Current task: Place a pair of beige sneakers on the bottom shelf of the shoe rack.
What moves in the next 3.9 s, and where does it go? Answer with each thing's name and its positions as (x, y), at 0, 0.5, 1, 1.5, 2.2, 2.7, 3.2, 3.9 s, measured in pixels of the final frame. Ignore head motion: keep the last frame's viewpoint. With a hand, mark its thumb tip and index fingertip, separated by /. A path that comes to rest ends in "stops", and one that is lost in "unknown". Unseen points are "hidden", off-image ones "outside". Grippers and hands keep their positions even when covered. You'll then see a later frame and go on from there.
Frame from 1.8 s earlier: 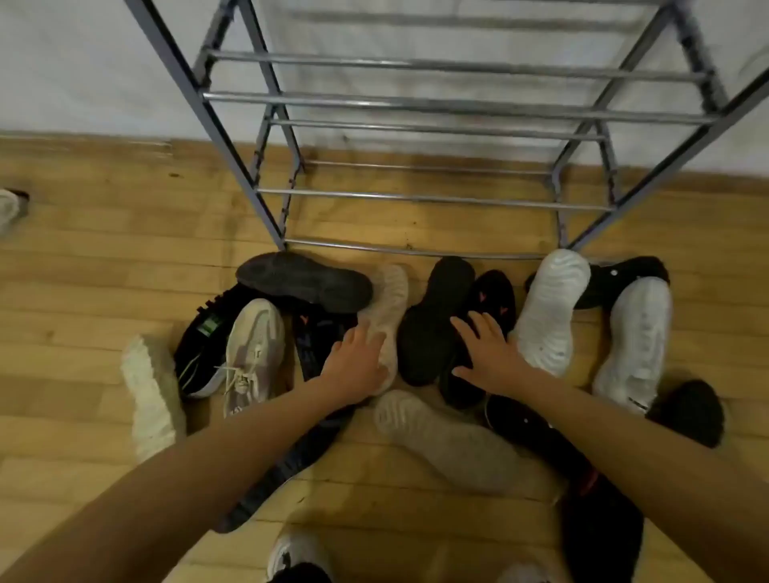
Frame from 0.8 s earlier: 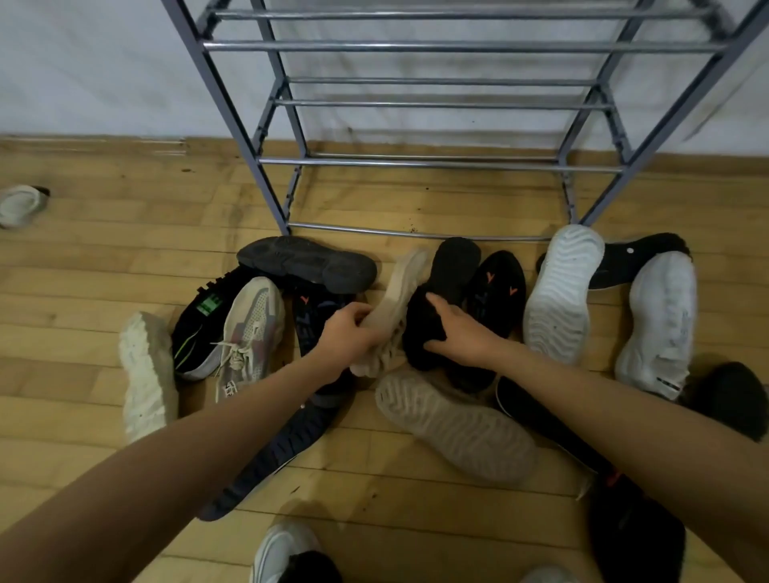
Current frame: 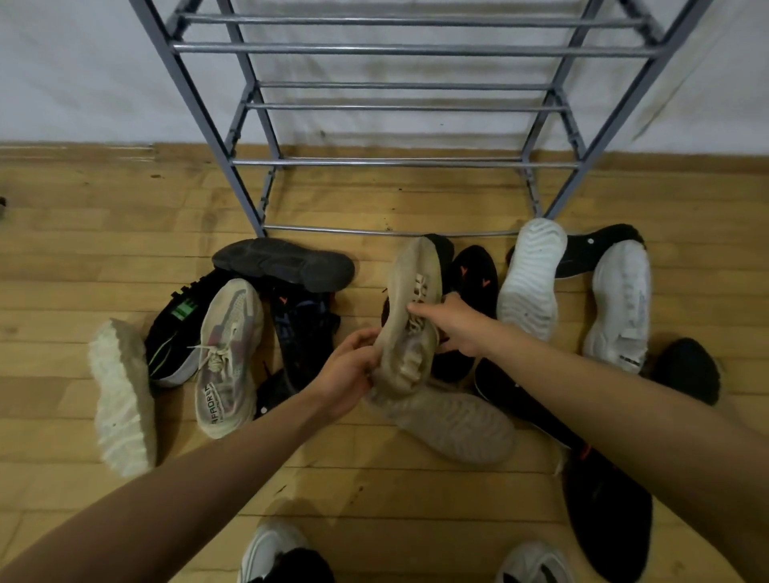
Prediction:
beige sneaker: (411, 315) (446, 330) (452, 325) (479, 314) (469, 319) (467, 322) (471, 320) (427, 231)
beige sneaker: (447, 421) (447, 421) (435, 413) (398, 368) (382, 314) (391, 309) (400, 306) (344, 212)
left hand: (383, 362)/(393, 337) (403, 405)/(408, 361) (372, 415)/(393, 360) (367, 401)/(344, 336) (351, 337)/(369, 338) (415, 381)/(358, 325) (411, 370)/(366, 327) (361, 256)/(318, 234)
right hand: (405, 303)/(442, 295) (436, 346)/(465, 314) (434, 354)/(472, 300) (465, 344)/(501, 293) (450, 347)/(491, 306) (453, 384)/(492, 322) (464, 374)/(495, 322) (411, 260)/(435, 228)

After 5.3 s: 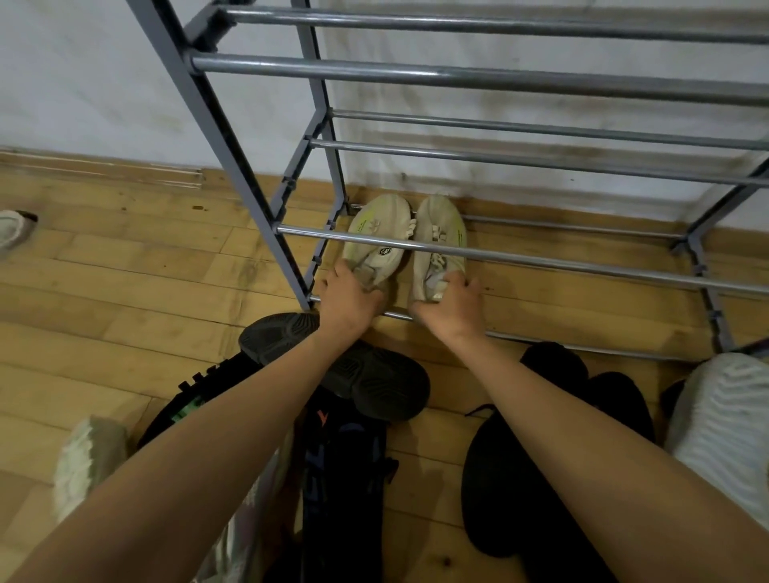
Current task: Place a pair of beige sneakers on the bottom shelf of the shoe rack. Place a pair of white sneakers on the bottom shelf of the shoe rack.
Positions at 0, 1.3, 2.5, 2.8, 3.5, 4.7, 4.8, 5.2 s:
white sneaker: (725, 427) (725, 427) (686, 447) (681, 432) (506, 455) (549, 429) (559, 443) (656, 475)
left hand: (379, 291)/(343, 262) (415, 375)/(403, 334) (592, 580)/(592, 516) outside/(589, 525) (469, 493)/(445, 429) (549, 536)/(508, 479) (569, 549)/(525, 492) (666, 558)/(639, 521)
right hand: (408, 299)/(440, 279) (460, 368)/(476, 322) (718, 551)/(737, 525) outside (601, 504)/(575, 456) (613, 453)/(604, 427) (623, 452)/(611, 430) outside

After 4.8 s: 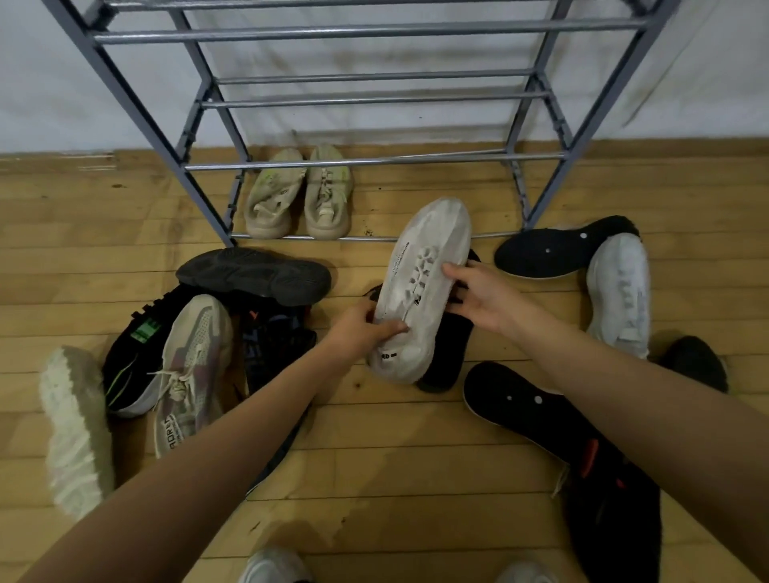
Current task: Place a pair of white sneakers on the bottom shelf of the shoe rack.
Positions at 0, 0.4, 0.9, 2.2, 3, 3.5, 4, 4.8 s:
white sneaker: (419, 290) (490, 298) (528, 294) (430, 248) (426, 189) (423, 188) stops
white sneaker: (619, 295) (619, 295) (612, 302) (496, 243) (476, 176) (477, 185) (474, 187) (475, 191)
left hand: (407, 323)/(390, 312) (472, 326)/(463, 317) (503, 307)/(500, 303) (422, 277)/(422, 271) (419, 201)/(412, 195) (411, 201)/(415, 199) (427, 189)/(418, 197) (422, 205)/(405, 205)
right hand: (436, 267)/(432, 259) (557, 303)/(581, 288) (576, 346)/(645, 314) (485, 276)/(512, 243) (468, 202)/(488, 180) (464, 208)/(492, 193) (461, 225)/(487, 199) (443, 234)/(445, 230)

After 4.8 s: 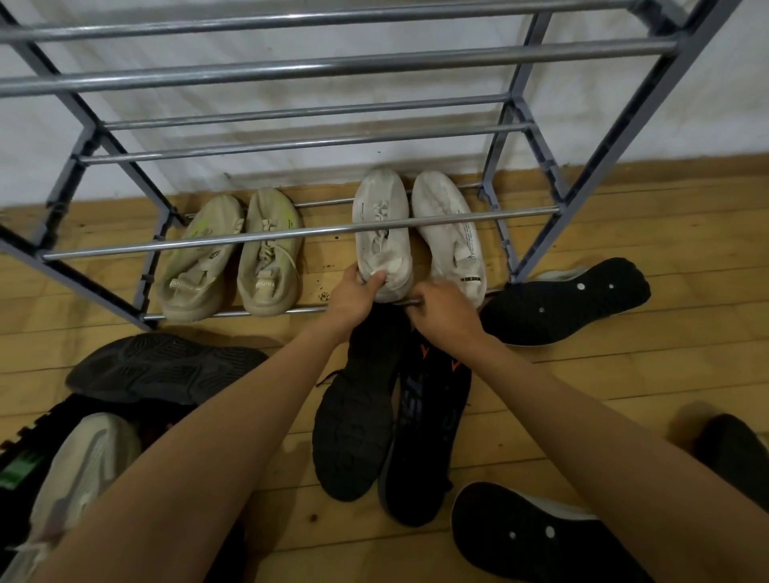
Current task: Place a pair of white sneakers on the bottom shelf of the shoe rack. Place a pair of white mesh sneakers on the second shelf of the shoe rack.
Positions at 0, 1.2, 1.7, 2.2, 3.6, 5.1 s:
white mesh sneaker with black sole: (541, 535) (541, 535) (541, 535) (546, 540) (306, 415) (452, 433)
black sneaker with red tabs: outside outside outside outside (437, 487) (559, 514)
left hand: (383, 267)/(363, 262) (367, 437)/(367, 394) outside/(502, 491) (528, 581)/(539, 493) (306, 482)/(298, 447) (428, 503)/(421, 457)
right hand: (412, 302)/(414, 294) (437, 409)/(436, 371) (558, 566)/(549, 472) (608, 579)/(617, 475) (434, 514)/(395, 486) (555, 489)/(553, 467)

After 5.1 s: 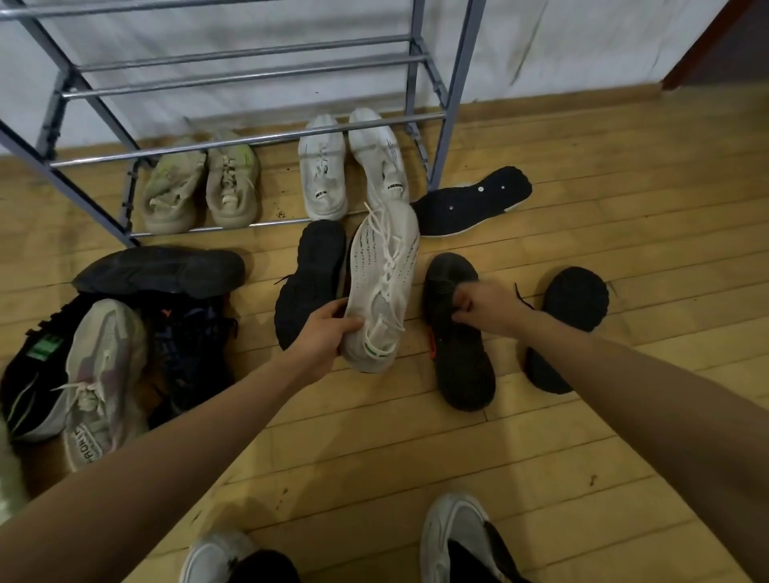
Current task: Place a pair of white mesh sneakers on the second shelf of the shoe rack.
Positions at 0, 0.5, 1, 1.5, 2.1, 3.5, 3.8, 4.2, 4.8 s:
white mesh sneaker with black sole: (381, 286) (375, 222) (372, 226) (352, 228) (312, 247) (302, 288) (298, 294) (289, 294) (210, 205)
white mesh sneaker with black sole: (472, 202) (472, 202) (472, 198) (479, 179) (391, 201) (382, 293) (380, 297) (384, 292) (327, 180)
left hand: (362, 320)/(358, 300) (362, 256)/(351, 236) (359, 261)/(348, 245) (343, 264)/(331, 247) (302, 290)/(295, 271) (333, 354)/(270, 313) (324, 344)/(275, 316) (312, 335)/(288, 316) (258, 287)/(202, 246)
right hand: (452, 313)/(453, 303) (433, 245)/(435, 207) (422, 231)/(425, 202) (449, 189)/(442, 170) (412, 124)/(381, 97) (384, 361)/(417, 304) (383, 344)/(416, 303) (377, 321)/(417, 306) (327, 242)/(374, 193)

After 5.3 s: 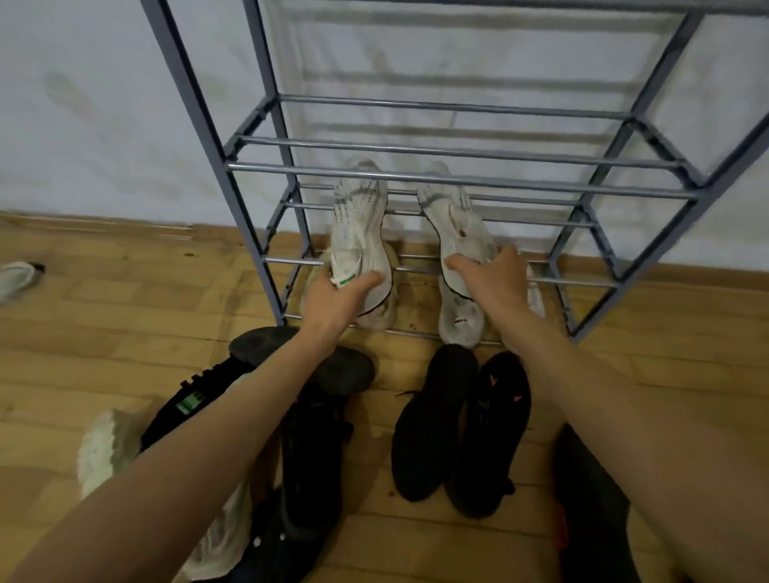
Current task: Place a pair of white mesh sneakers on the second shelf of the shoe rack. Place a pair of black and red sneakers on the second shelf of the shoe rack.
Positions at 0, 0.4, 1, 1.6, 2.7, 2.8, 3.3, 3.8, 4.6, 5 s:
white mesh sneaker with black sole: (359, 238) (325, 207) (315, 206) (314, 209) stops
white mesh sneaker with black sole: (457, 234) (403, 203) (368, 203) (366, 208) (370, 218) stops
black sneaker with red tabs: (303, 358) (303, 358) (303, 358) (303, 358) (303, 358) (303, 358) (296, 358) (300, 356) (480, 403) (472, 404)
black sneaker with blue and orange marks: (314, 463) (314, 463) (314, 463) (314, 463) (314, 463) (314, 463) (315, 452) (323, 445) (409, 425) (382, 417)
left hand: (381, 272)/(357, 259) (345, 238)/(306, 230) (321, 243)/(287, 220) (319, 251)/(284, 223) (336, 442)/(318, 411) (336, 444)/(307, 417) (342, 476)/(284, 425) (334, 471)/(291, 428) (424, 477)/(386, 432) (379, 457)/(352, 422)
right hand: (443, 254)/(491, 246) (389, 223)/(439, 208) (342, 234)/(392, 205) (336, 252)/(379, 217) (377, 411)/(382, 368) (369, 410)/(375, 368) (344, 395)/(340, 353) (349, 366)/(353, 339) (518, 446)/(508, 451) (495, 458)/(488, 443)

